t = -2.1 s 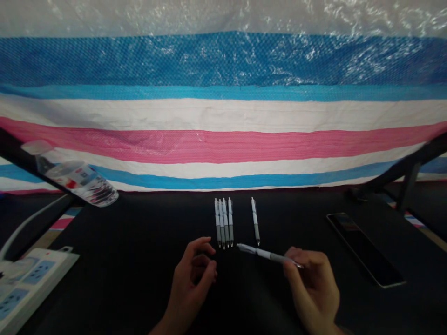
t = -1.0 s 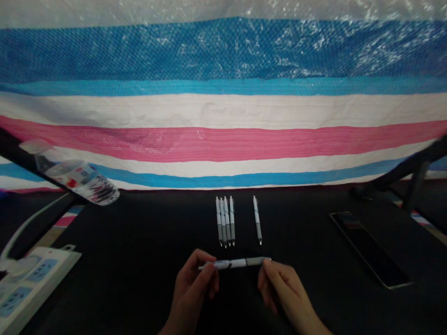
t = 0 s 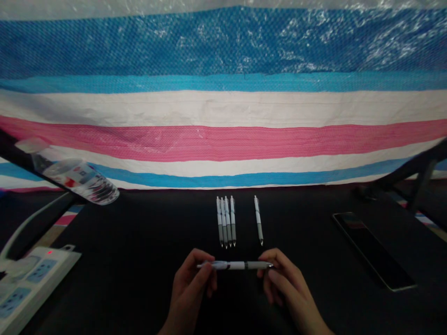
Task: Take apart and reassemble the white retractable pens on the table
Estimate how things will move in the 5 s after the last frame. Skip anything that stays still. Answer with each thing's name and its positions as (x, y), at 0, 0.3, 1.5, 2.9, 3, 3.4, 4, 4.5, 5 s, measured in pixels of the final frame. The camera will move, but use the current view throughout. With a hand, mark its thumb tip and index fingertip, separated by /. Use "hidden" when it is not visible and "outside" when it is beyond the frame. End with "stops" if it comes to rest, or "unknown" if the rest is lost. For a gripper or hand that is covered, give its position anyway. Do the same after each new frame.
white retractable pen with grey grip: (235, 265) (237, 266) (235, 268) (229, 269) (229, 270) (219, 254) (216, 255) (217, 257) (215, 249)
left hand: (211, 260)/(213, 265) (212, 262)/(213, 267) (210, 259)/(211, 264) (217, 260)/(216, 262) (218, 260)/(218, 262) (216, 249)/(218, 237) (217, 243)/(204, 220) (216, 242)/(203, 223) (216, 235)/(206, 213)
right hand: (265, 264)/(258, 271) (265, 262)/(263, 277) (264, 272)/(258, 269) (253, 277)/(258, 299) (253, 275)/(260, 304) (245, 285)/(239, 287) (248, 284)/(240, 283) (247, 282)/(239, 282) (249, 276)/(242, 278)

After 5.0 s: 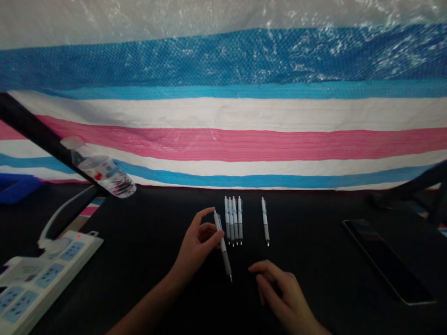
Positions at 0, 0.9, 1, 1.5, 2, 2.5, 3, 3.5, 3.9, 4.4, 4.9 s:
white retractable pen with grey grip: (223, 245) (223, 221) stops
white retractable pen with grey grip: (265, 221) (265, 226) (267, 230) (265, 264) (249, 272) (244, 275) (242, 270) (239, 270) (239, 268) (235, 264) (232, 258)
left hand: (224, 231)/(215, 210) (219, 245)/(219, 232) (219, 248)/(221, 237) (227, 267)/(228, 242) (232, 275)/(230, 270) (226, 265)/(219, 279) (224, 271)/(220, 274) (220, 267)/(215, 273) (218, 267)/(214, 272) (209, 259)/(205, 265) (206, 254)/(202, 262)
right hand: (254, 274)/(247, 276) (273, 255)/(258, 248) (271, 259)/(258, 253) (294, 251)/(296, 266) (273, 254)/(268, 265) (259, 276)/(253, 272) (259, 270)/(256, 269) (270, 260)/(266, 294) (267, 265)/(266, 279) (277, 262)/(274, 267) (286, 261)/(283, 264)

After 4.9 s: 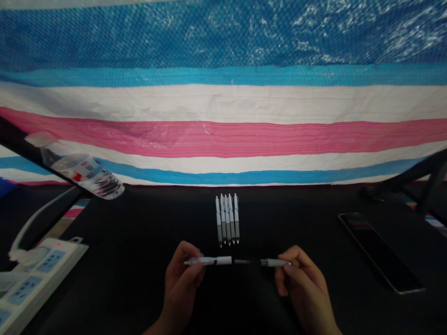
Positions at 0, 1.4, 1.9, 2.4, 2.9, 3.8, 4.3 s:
white retractable pen with grey grip: (229, 261) (230, 271) (231, 269) (232, 270) (218, 259) (219, 256) (219, 255)
left hand: (201, 257)/(197, 265) (213, 267)/(210, 270) (213, 266)/(210, 270) (216, 261)/(215, 261) (214, 244)/(206, 221) (213, 238)/(202, 225) (213, 238)/(201, 224)
right hand: (284, 260)/(281, 263) (260, 275)/(256, 285) (260, 276)/(251, 281) (258, 277)/(268, 317) (246, 287)/(234, 291) (247, 284)/(236, 287) (248, 282)/(237, 285)

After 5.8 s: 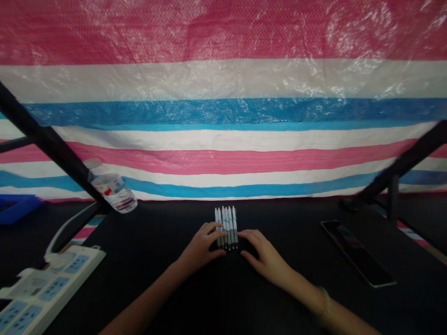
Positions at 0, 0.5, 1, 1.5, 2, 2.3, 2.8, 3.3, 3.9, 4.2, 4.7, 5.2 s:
white retractable pen with grey grip: (221, 228) (228, 232) (235, 237) (235, 237) (235, 236) (236, 235) stops
white retractable pen with grey grip: (217, 228) (225, 231) (230, 236) (230, 236) (230, 236) (232, 235) (233, 234) (234, 235) (225, 237) (237, 243) (233, 253) (232, 250)
bunch of four white retractable pens: (230, 227) (238, 231) (244, 237) (245, 237) (245, 237) (245, 236) (246, 233) stops
left hand: (222, 253)/(228, 236) (233, 255)/(238, 242) (239, 259)/(243, 251) (237, 259)/(240, 242) (222, 244)/(229, 246) (228, 250)/(233, 248) (229, 250)/(235, 250) (226, 246)/(238, 234) (222, 242)/(232, 243) (234, 258)/(246, 254) (233, 243)/(234, 242) (233, 239)/(234, 240)
right hand: (245, 252)/(236, 236) (244, 255)/(234, 235) (246, 264)/(236, 242) (245, 270)/(239, 239) (249, 274)/(245, 241) (248, 267)/(245, 241) (254, 261)/(247, 239) (257, 243)/(253, 236) (244, 255)/(244, 269) (244, 260)/(236, 281) (237, 273)/(241, 291) (238, 265)/(235, 286)

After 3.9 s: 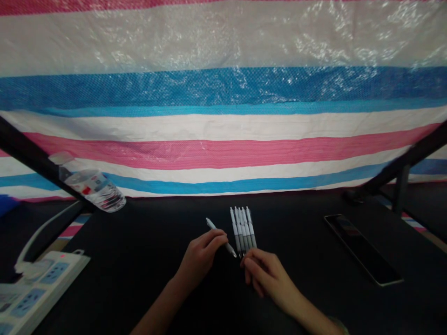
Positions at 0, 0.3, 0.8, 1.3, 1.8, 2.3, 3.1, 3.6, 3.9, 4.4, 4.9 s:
white retractable pen with grey grip: (221, 237) (235, 244) (230, 255) (230, 251) (230, 254) (230, 253) (219, 242) (214, 238) (222, 247) (228, 252) (230, 254)
left hand: (219, 243)/(229, 243) (232, 260)/(244, 256) (230, 245)/(232, 243) (231, 241)/(231, 239) (230, 241)/(232, 237) (229, 240)/(231, 236) (218, 230)/(219, 227) (211, 225)/(211, 222) (220, 233)/(220, 231) (229, 243)/(228, 243) (231, 244)/(232, 244)
right hand: (243, 258)/(242, 272) (243, 264)/(234, 284) (235, 278)/(240, 297) (236, 269)/(233, 289) (234, 269)/(230, 284) (236, 271)/(232, 283) (234, 303)/(238, 297) (233, 308)/(238, 300) (234, 301)/(239, 294) (235, 285)/(242, 286) (237, 277)/(237, 289)

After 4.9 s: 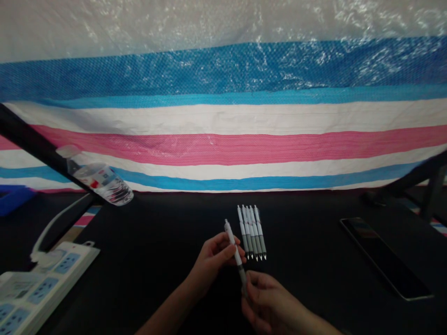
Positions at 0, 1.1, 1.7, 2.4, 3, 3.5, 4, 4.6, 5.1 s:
white retractable pen with grey grip: (237, 255) (236, 253) (236, 253) (236, 253) (235, 252) (234, 259) (232, 252) (230, 248) (234, 231)
left hand: (238, 245)/(239, 244) (235, 242)/(237, 239) (235, 242)/(236, 239) (234, 242)/(235, 238) (234, 241)/(236, 235) (236, 243)/(229, 221) (233, 238)/(222, 214) (231, 233)/(221, 214) (238, 221)/(236, 205)
right hand: (245, 280)/(244, 290) (247, 268)/(238, 293) (245, 279)/(246, 287) (247, 270)/(241, 293) (247, 269)/(240, 292) (242, 283)/(241, 290) (243, 282)/(242, 290) (243, 284)/(243, 290) (250, 266)/(238, 261)

